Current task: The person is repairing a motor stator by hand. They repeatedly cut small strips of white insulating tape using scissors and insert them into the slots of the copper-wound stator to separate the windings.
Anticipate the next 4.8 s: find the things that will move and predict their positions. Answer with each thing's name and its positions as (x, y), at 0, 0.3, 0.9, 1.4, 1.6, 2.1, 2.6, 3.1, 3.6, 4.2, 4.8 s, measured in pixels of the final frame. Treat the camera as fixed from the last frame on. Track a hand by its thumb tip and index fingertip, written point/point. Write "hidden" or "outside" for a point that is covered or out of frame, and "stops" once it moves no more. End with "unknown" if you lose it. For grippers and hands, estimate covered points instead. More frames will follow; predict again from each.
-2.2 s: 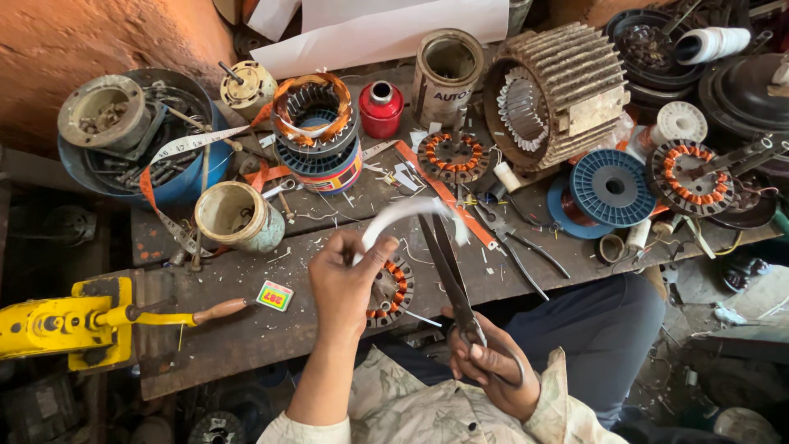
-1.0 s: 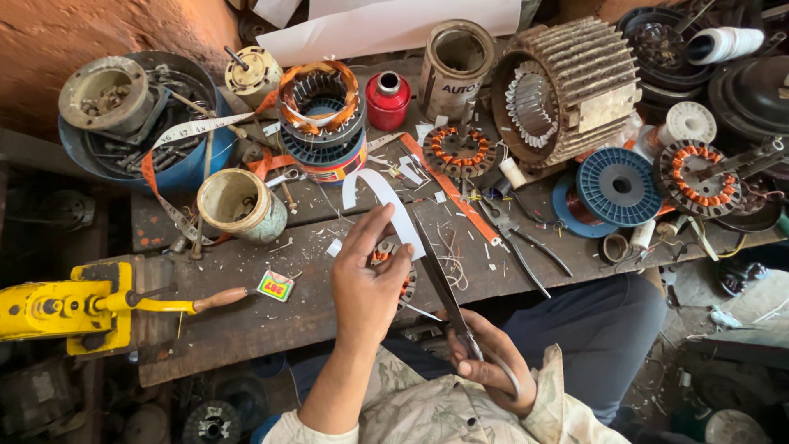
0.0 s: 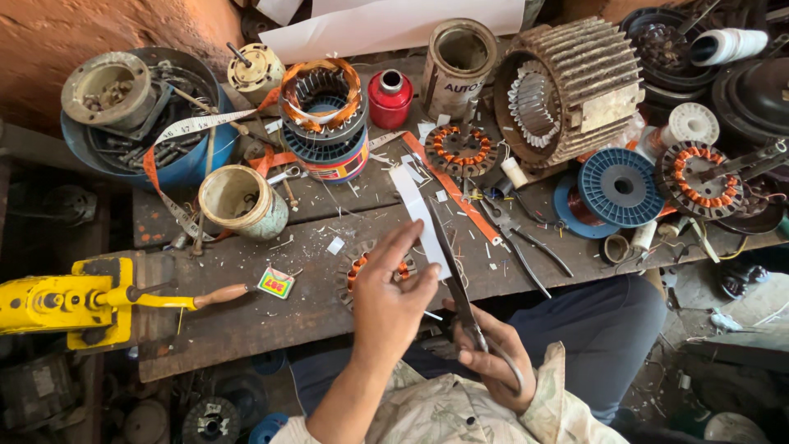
large metal scissors: (466, 316) (470, 314) (477, 316) stops
long white insulating strip: (417, 212) (426, 214) (440, 220) (450, 225) (449, 223) (451, 222) (447, 225) (457, 227) (453, 228) (459, 249) (461, 250)
left hand: (433, 267)/(420, 221) (443, 273)/(432, 226) (456, 287)/(447, 241) (468, 299)/(461, 256) (460, 280)/(454, 240) (458, 259)/(445, 209) (456, 261)/(444, 214) (472, 286)/(463, 240) (461, 256)/(453, 222) (461, 265)/(450, 220) (464, 266)/(453, 220)
right hand: (466, 362)/(449, 306) (465, 363)/(453, 307) (465, 352)/(457, 303) (474, 354)/(466, 306) (468, 352)/(460, 312) (480, 361)/(467, 327) (467, 357)/(458, 316) (480, 352)/(469, 328) (471, 353)/(461, 316) (480, 357)/(469, 332) (469, 353)/(462, 325)

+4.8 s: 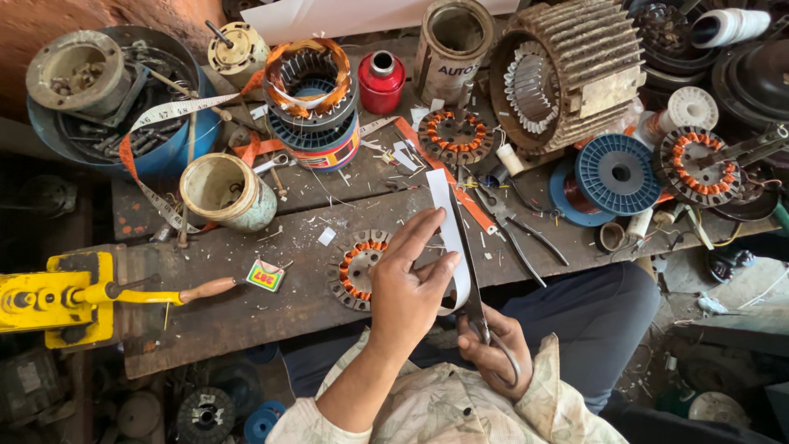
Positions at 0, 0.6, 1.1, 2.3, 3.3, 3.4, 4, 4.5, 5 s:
large metal scissors: (475, 306) (489, 306) (495, 288) (564, 294) (481, 299) (479, 299) (476, 299) (475, 300) (487, 299)
long white insulating strip: (452, 241) (473, 256) (463, 254) (519, 224) (496, 205) (498, 205) (501, 209) (503, 209) (513, 204)
left hand: (455, 257)/(443, 210) (475, 285)/(465, 239) (468, 280)/(456, 236) (458, 245)/(460, 240) (439, 239)/(435, 232) (440, 239)/(436, 232) (440, 242)/(437, 235) (440, 242)/(436, 236) (438, 249)/(433, 236)
right hand: (462, 343)/(454, 315) (472, 331)/(457, 296) (482, 321)/(478, 273) (540, 319)/(560, 280) (486, 334)/(469, 293) (481, 337)/(465, 296) (478, 337)/(464, 296) (474, 337)/(464, 298) (479, 326)/(482, 284)

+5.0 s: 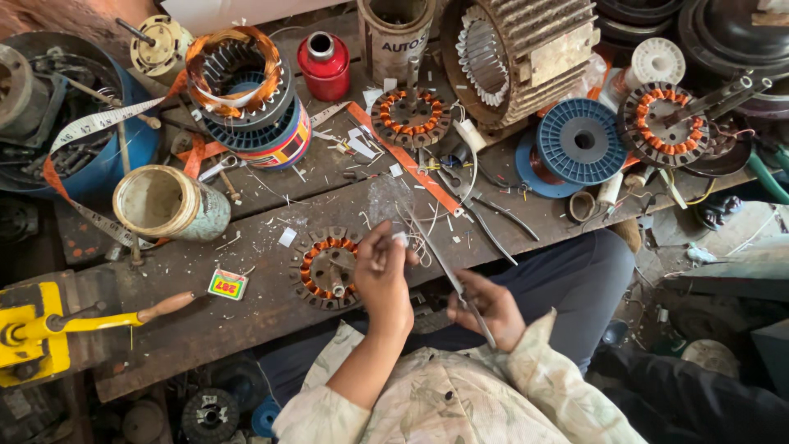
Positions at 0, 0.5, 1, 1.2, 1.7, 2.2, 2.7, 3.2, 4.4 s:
large metal scissors: (456, 286) (456, 207) (448, 211) stops
small white insulation piece: (399, 239) (406, 264) (427, 291) (422, 297) (409, 316) (409, 326) (416, 342) (422, 341) (444, 320)
left hand: (399, 242)/(393, 228) (402, 270)/(400, 264) (419, 296)/(414, 270) (420, 300)/(413, 276) (408, 315)/(407, 308) (405, 324)/(403, 320) (403, 341)/(398, 323) (418, 346)/(418, 335) (262, 271)/(265, 263)
right hand: (449, 314)/(450, 270) (475, 237)/(466, 202) (442, 294)/(435, 272) (434, 306)/(429, 293) (423, 328)/(415, 317) (418, 335)/(418, 326) (425, 346)/(425, 338) (435, 351)/(432, 345) (442, 322)/(440, 315)

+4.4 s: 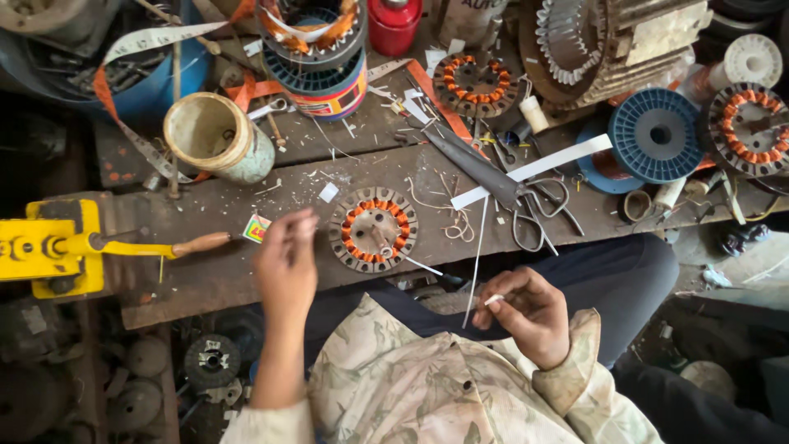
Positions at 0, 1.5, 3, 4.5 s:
copper-wound stator with shaft: (374, 229) (392, 226) (394, 238) (393, 231)
small white insulation piece: (494, 300) hidden (407, 239) (403, 234)
left hand: (307, 221)/(309, 213) (393, 238)/(385, 211) (396, 248)/(386, 222) (397, 245)/(388, 215)
right hand: (491, 301)/(490, 294) (417, 244)/(409, 230) (421, 250)/(418, 238) (415, 241)/(423, 202)

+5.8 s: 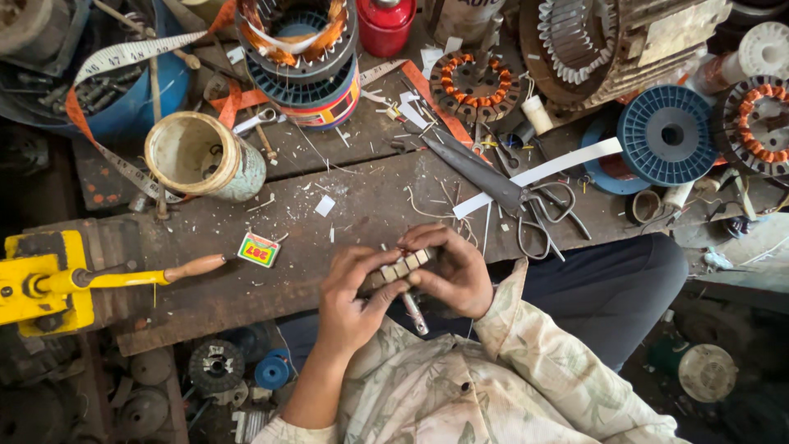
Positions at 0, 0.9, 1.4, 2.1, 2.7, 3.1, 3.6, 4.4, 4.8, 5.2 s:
copper-wound stator with shaft: (397, 269) (397, 269) (388, 258) (373, 249) (384, 240) (382, 244) (378, 239) (367, 243) (363, 230) (363, 230)
left hand: (408, 282)/(392, 254) (408, 283)/(396, 256) (394, 269)/(383, 242) (380, 262)/(369, 223) (396, 251)/(391, 222) (392, 255)/(388, 223) (374, 251)/(369, 242) (352, 222)/(317, 184) (342, 229)/(299, 198) (422, 264)/(436, 230)
right hand: (414, 276)/(414, 248) (414, 278)/(416, 271) (409, 270)/(402, 260) (396, 258)/(407, 232) (409, 251)/(407, 241) (408, 255)/(403, 246) (406, 253)/(395, 241) (399, 238)/(396, 191) (481, 225)/(486, 198) (527, 235)/(525, 195)

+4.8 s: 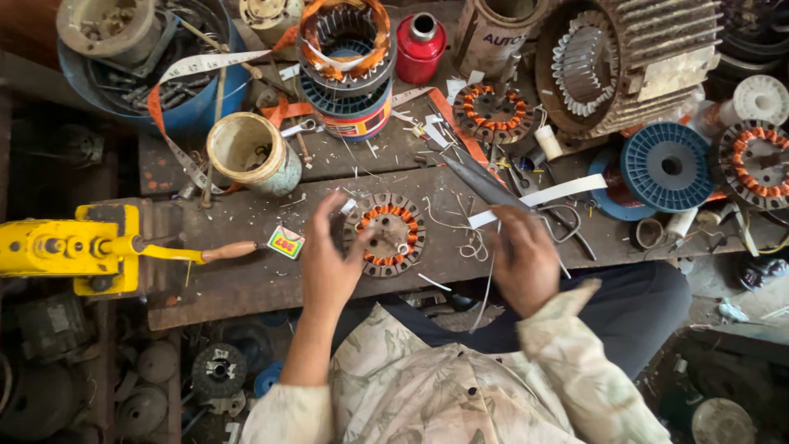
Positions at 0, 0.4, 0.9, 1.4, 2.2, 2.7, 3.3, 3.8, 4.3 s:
large metal scissors: (505, 203) (513, 213) (535, 223) (535, 319) (517, 303) (511, 297) (506, 296) (510, 229) (494, 212)
long white insulating strip: (539, 197) (539, 197) (555, 193) (525, 194) (534, 202) (531, 202) (541, 198) stops
small white insulation piece: hidden hidden hidden hidden hidden hidden (465, 229) (446, 257) (445, 279)
left hand: (365, 229)/(332, 196) (435, 268)/(450, 236) (467, 232)/(471, 222) (463, 226)/(460, 218) (462, 229)/(461, 224) (462, 231)/(460, 224) (460, 231)/(458, 225) (444, 262)/(445, 250) (442, 285)/(438, 276)
right hand: (492, 236)/(498, 212) (535, 252)/(534, 214) (547, 267)/(557, 213) (551, 360)/(507, 314) (509, 341)/(494, 293) (504, 339)/(492, 292) (499, 331)/(490, 293) (514, 266)/(524, 236) (507, 253)/(509, 220)

